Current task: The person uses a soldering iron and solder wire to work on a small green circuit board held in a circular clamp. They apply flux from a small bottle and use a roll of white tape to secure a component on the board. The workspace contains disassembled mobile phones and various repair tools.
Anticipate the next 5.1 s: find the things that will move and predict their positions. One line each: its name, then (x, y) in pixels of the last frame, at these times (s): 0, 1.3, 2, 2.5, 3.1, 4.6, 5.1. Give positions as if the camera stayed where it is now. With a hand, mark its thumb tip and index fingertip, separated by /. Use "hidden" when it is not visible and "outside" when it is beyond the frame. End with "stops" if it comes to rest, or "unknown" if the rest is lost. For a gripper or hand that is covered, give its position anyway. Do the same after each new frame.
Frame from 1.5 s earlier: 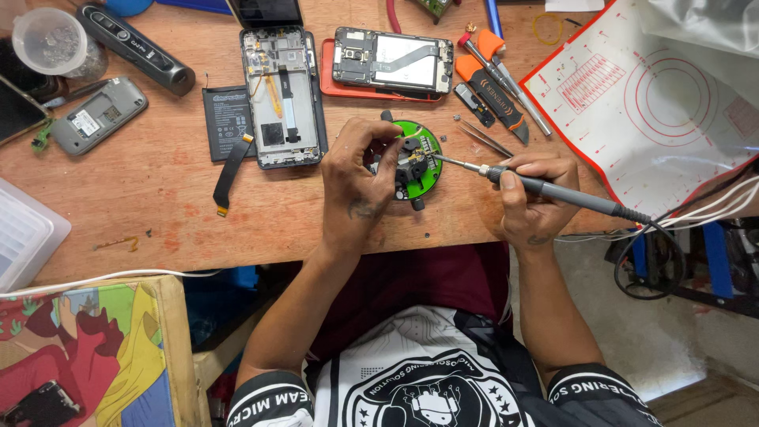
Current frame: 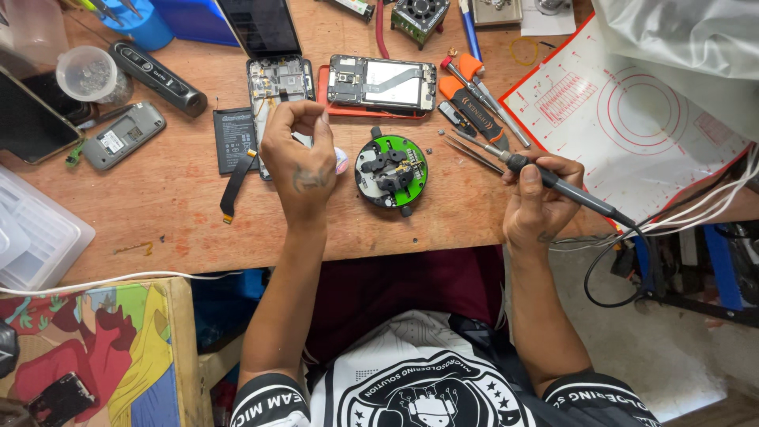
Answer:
grey soldering iron: (546, 178) (539, 181) (537, 177) (533, 179) (537, 164) (533, 171) (534, 172)
small desoldering wick spool with blue label: (337, 160) (326, 130) (340, 151) (330, 156) (336, 153) (322, 151) (322, 151)
left hand: (324, 112)/(323, 110) (336, 134)/(331, 129) (343, 143)/(336, 133) (342, 142)/(337, 137) (327, 144)/(325, 138) unknown
right hand: (527, 167)/(546, 162) (534, 171)/(539, 167) (533, 174)/(536, 167) (526, 175)/(532, 168) (533, 164)/(537, 153) (533, 164)/(524, 159) (531, 164)/(527, 159)

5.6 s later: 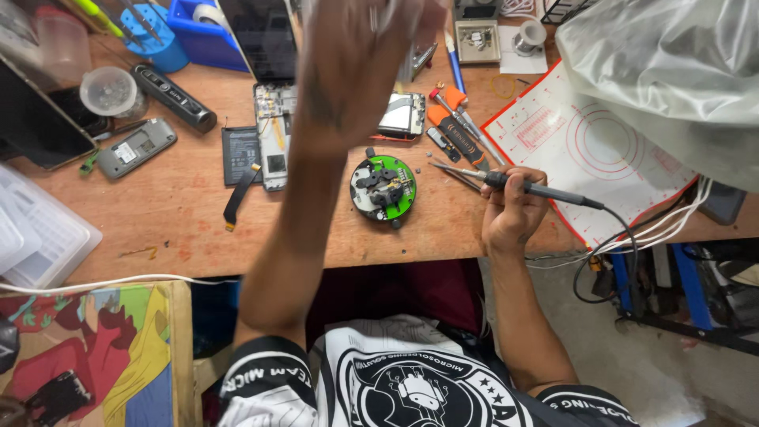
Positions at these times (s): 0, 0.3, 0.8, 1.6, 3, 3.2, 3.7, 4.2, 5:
left hand: (408, 41)/outside (356, 127)/(378, 122) (355, 125)/(382, 144) (366, 121)/(393, 140) (365, 120)/(386, 131) (365, 121)/(386, 132) (361, 137)/(381, 127) stops

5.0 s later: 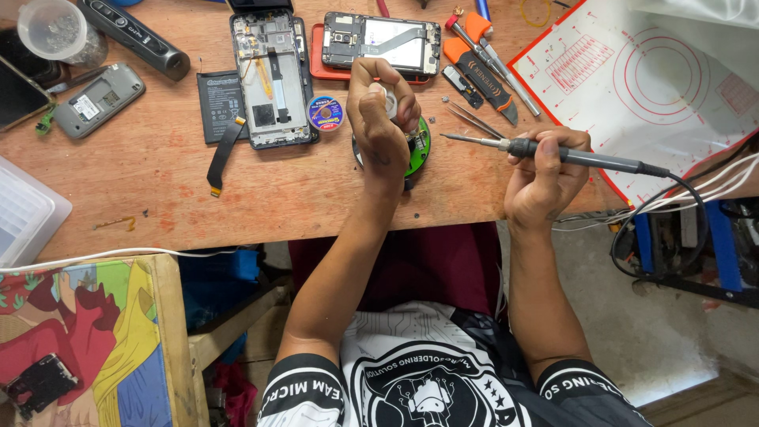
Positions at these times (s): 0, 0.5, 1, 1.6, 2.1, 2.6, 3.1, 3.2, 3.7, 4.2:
grey soldering iron: (549, 152) (529, 154) (528, 153) (546, 153) (550, 153) (549, 153) (546, 149) (544, 150) (529, 161) (527, 158)
translucent flux syringe: (389, 104) (389, 102) (387, 101) (388, 65) (487, 32) (508, 28) (507, 56) stops
left hand: (377, 89)/(394, 79) (377, 86)/(393, 76) (372, 84)/(390, 78) (382, 43)/(386, 29) outside/(482, 1) (503, 15)/outside outside (414, 58)/(405, 52) (415, 166)/(404, 113) (361, 123)/(368, 101)
right hand: (551, 139)/(548, 141) (512, 140)/(516, 139) (506, 140)/(511, 138) (545, 139)/(544, 141) (546, 137)/(544, 142) (551, 139)/(546, 142) (545, 136)/(543, 139) (541, 139)/(542, 138) (509, 145)/(514, 145) (505, 144)/(513, 144)

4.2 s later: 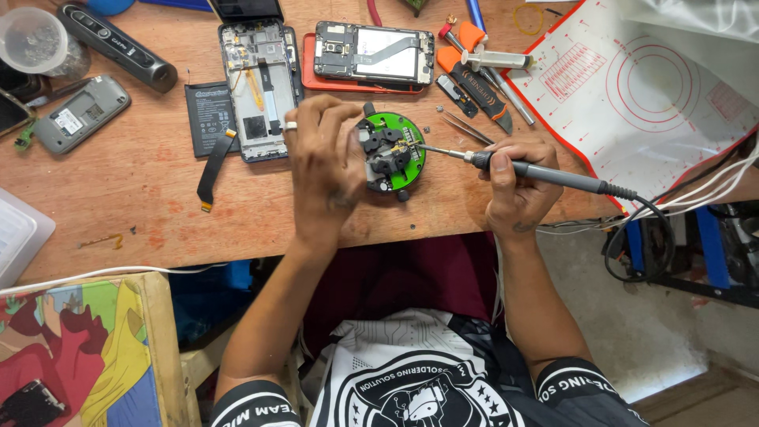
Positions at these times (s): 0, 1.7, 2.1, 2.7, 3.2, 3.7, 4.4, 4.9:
grey soldering iron: (521, 168) (530, 170) (524, 172) (553, 165) (484, 200) (482, 197) (539, 170) (525, 179)
white solder wire spool: hidden hidden hidden (388, 149) (419, 216) (400, 229) (388, 169) (394, 166)
right hand: (499, 154)/(506, 154) (510, 156)/(516, 157) (512, 159)/(517, 159) (550, 186)/(561, 142) (455, 231)/(471, 195) (445, 203)/(469, 192) (530, 172)/(528, 148) (506, 174)/(515, 166)

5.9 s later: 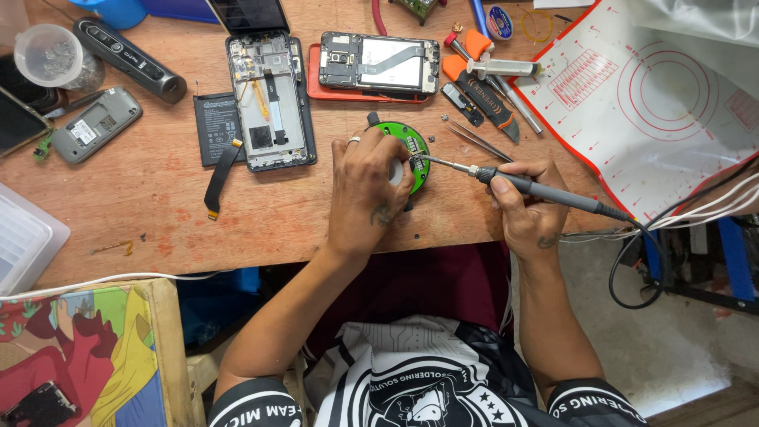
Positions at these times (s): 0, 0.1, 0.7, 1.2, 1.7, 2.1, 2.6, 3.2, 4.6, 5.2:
white solder wire spool: (395, 173) (395, 172) (395, 173) (387, 171) (387, 171) (389, 170) (394, 172) (395, 171) (371, 166) (371, 166)
left hand: (414, 171)/(403, 162) (413, 169)/(403, 162) (413, 169)/(402, 160) (404, 165)/(398, 159) (405, 166)/(397, 158) (406, 171)/(399, 160) (410, 169)/(401, 160) (411, 170)/(400, 160) (391, 154)/(386, 146) (389, 152)/(386, 147)

